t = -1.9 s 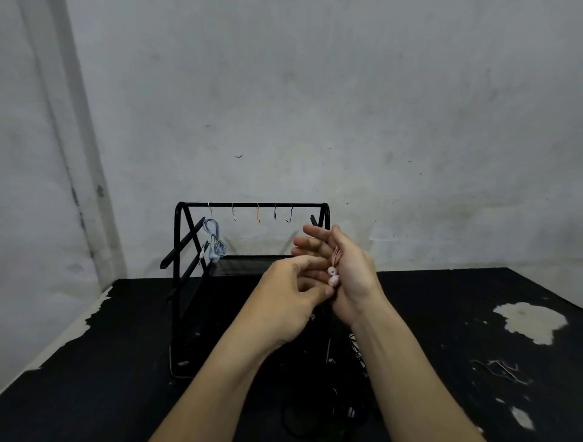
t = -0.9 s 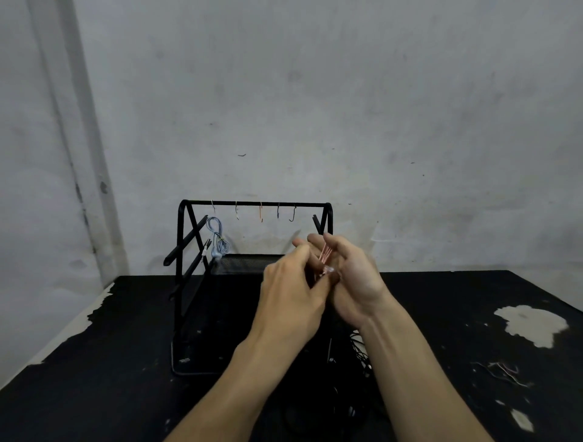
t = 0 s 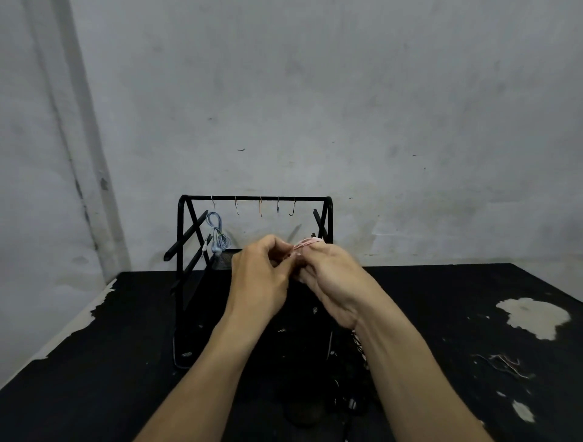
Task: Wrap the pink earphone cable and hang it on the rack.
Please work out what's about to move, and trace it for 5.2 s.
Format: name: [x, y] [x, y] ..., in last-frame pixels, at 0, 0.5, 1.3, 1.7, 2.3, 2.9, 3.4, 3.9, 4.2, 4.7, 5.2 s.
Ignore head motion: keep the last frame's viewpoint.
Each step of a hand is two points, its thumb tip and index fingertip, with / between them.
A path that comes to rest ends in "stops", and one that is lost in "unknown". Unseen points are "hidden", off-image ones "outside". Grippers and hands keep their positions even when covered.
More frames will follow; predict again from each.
pink earphones: [307, 243] [302, 258] [302, 268] [306, 268] [294, 257] [299, 248] [296, 252] [298, 257] [302, 254] [306, 263] [307, 260]
left hand: [299, 253]/[295, 254] [296, 252]/[288, 245] [319, 283]/[313, 277] [298, 255]/[305, 259] [279, 238]/[286, 241] [279, 248]/[280, 239] [292, 249]/[289, 242] [298, 254]/[304, 247] [302, 246]/[310, 243] [306, 245]/[313, 246] [308, 242]/[310, 246]
right hand: [301, 252]/[287, 255] [341, 207]/[335, 227] [305, 244]/[301, 262] [309, 244]/[302, 260] [309, 257]/[297, 249] [317, 240]/[316, 230] [300, 242]/[297, 237] [298, 252]/[292, 247] [302, 251]/[294, 246] [307, 227]/[305, 241] [302, 229]/[301, 245]

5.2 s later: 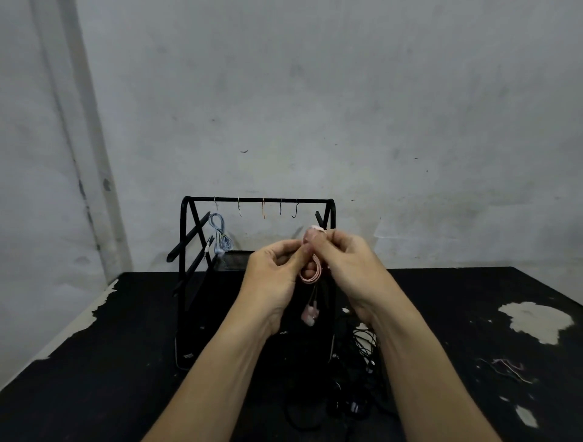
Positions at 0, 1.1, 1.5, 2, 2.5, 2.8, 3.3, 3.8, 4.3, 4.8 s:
pink earphones: [311, 262] [307, 261] [300, 253] [384, 257] [462, 317] [459, 313] [408, 284] [331, 257] [321, 252] [326, 255]
wire twist tie: hidden hidden hidden hidden hidden hidden hidden [341, 232] [328, 243] [328, 249]
left hand: [311, 244]/[313, 248] [307, 254]/[309, 252] [301, 243]/[303, 246] [384, 250]/[387, 248] [458, 308]/[463, 307] [457, 304]/[460, 304] [407, 273]/[407, 273] [330, 247]/[336, 244] [322, 244]/[325, 241] [327, 248]/[327, 241]
right hand: [306, 232]/[304, 247] [308, 262]/[306, 251] [324, 252]/[306, 237] [400, 249]/[391, 244] [493, 353]/[498, 341] [489, 361]/[497, 352] [449, 255]/[432, 256] [352, 234]/[338, 226] [335, 250]/[329, 243] [330, 254]/[342, 244]

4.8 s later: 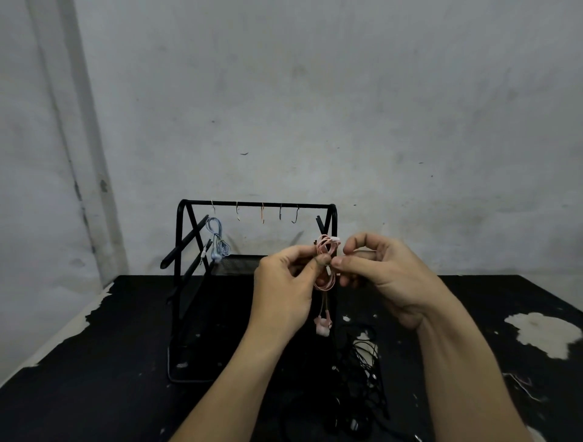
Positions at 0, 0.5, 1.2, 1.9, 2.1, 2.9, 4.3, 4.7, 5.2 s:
pink earphones: [326, 264] [330, 268] [323, 261] [316, 260] [313, 261] [309, 268] [298, 270] [300, 267] [309, 266]
wire twist tie: [329, 259] [330, 260] [325, 251] [316, 249] hidden hidden hidden [285, 251] [290, 253]
left hand: [328, 256]/[327, 249] [329, 263]/[332, 253] [319, 251]/[329, 248] [315, 248]/[318, 242] [311, 247]/[313, 241] [307, 256]/[306, 250] [296, 263]/[295, 261] [297, 261]/[302, 259] [306, 263]/[309, 256]
right hand: [330, 264]/[343, 253] [333, 255]/[347, 251] [331, 251]/[341, 248] [317, 250]/[313, 259] [309, 253]/[303, 263] [299, 254]/[299, 263] [289, 260]/[288, 264] [292, 254]/[289, 256] [303, 245]/[298, 249]

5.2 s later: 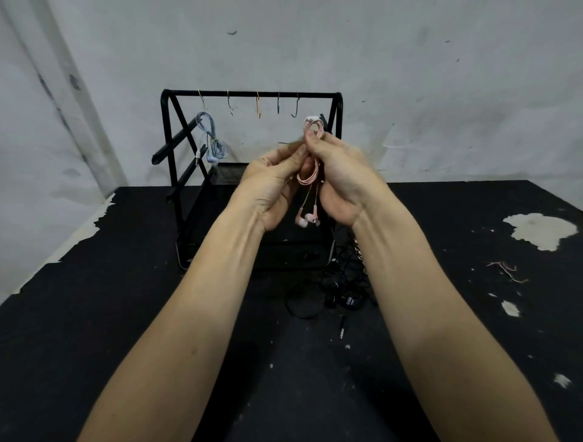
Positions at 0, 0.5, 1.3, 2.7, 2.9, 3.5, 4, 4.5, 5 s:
pink earphones: [311, 157] [311, 140] [300, 154] [303, 146] [307, 136] [312, 153] [315, 153] [327, 152] [322, 155]
wire twist tie: [290, 142] [285, 132] [300, 146] [302, 134] [298, 133] [299, 131] [303, 133] [306, 131] [310, 128]
left hand: [307, 154]/[310, 146] [299, 149]/[299, 151] [293, 151]/[295, 145] [297, 140]/[297, 134] [295, 142]/[296, 135] [311, 144]/[318, 134] [310, 142]/[310, 138] [319, 142]/[320, 137] [310, 147]/[316, 149]
right hand: [304, 133]/[298, 136] [284, 136]/[298, 147] [306, 153]/[288, 148] [305, 123]/[301, 146] [294, 137]/[289, 145] [299, 132]/[301, 131] [304, 129]/[301, 132] [316, 122]/[323, 139] [312, 127]/[310, 139]

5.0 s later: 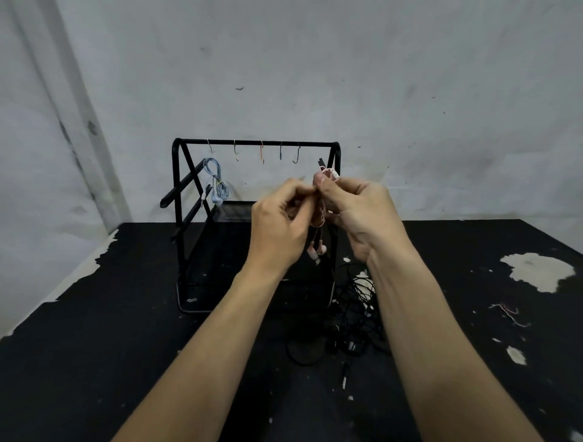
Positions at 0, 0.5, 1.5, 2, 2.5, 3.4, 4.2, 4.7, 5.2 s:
pink earphones: [322, 202] [316, 188] [320, 202] [303, 204] [303, 205] [305, 207] [305, 207] [296, 192] [252, 174]
wire twist tie: [310, 178] [314, 176] [318, 192] [308, 195] [308, 197] [308, 199] [308, 202] hidden hidden
left hand: [310, 194]/[316, 197] [312, 184]/[311, 178] [309, 191]/[308, 185] [311, 182]/[315, 186] [309, 184]/[311, 183] [307, 178]/[323, 185] [301, 185]/[326, 185] [300, 185]/[306, 183] [254, 170]/[260, 169]
right hand: [313, 178]/[311, 188] [316, 178]/[316, 177] [316, 183]/[322, 190] [306, 185]/[310, 184] [309, 181]/[303, 182] [312, 178]/[302, 189] [314, 184]/[298, 187] [305, 180]/[297, 181] [255, 172]/[253, 173]

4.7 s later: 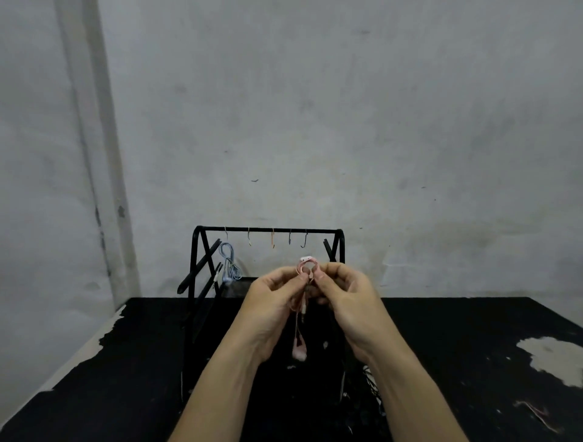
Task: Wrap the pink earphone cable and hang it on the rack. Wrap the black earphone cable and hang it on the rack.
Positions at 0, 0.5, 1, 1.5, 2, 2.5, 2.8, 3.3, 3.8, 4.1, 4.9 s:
pink earphones: [305, 283] [264, 262] [250, 252] [247, 254] [246, 252] [252, 260] stops
black earphones: [369, 401] [369, 401] [369, 401] [369, 401] [369, 401] [369, 401] [369, 401] [383, 421] [388, 368] [402, 323] [421, 311]
left hand: [309, 276]/[314, 274] [267, 258]/[272, 257] [244, 251]/[248, 247] [245, 251]/[249, 248] [247, 248]/[251, 245] [257, 270]/[265, 266] [319, 296]/[326, 299] [375, 414]/[376, 401] [330, 257]/[339, 258] [331, 258]/[332, 263] [282, 245]/[299, 263]
right hand: [314, 271]/[306, 271] [267, 260]/[266, 261] [247, 247]/[247, 255] [246, 249]/[247, 255] [250, 252]/[249, 256] [281, 285]/[267, 282] [340, 313]/[333, 319] [382, 305]/[380, 313] [368, 318]/[364, 315] [395, 258]/[400, 265] [461, 216]/[453, 224]

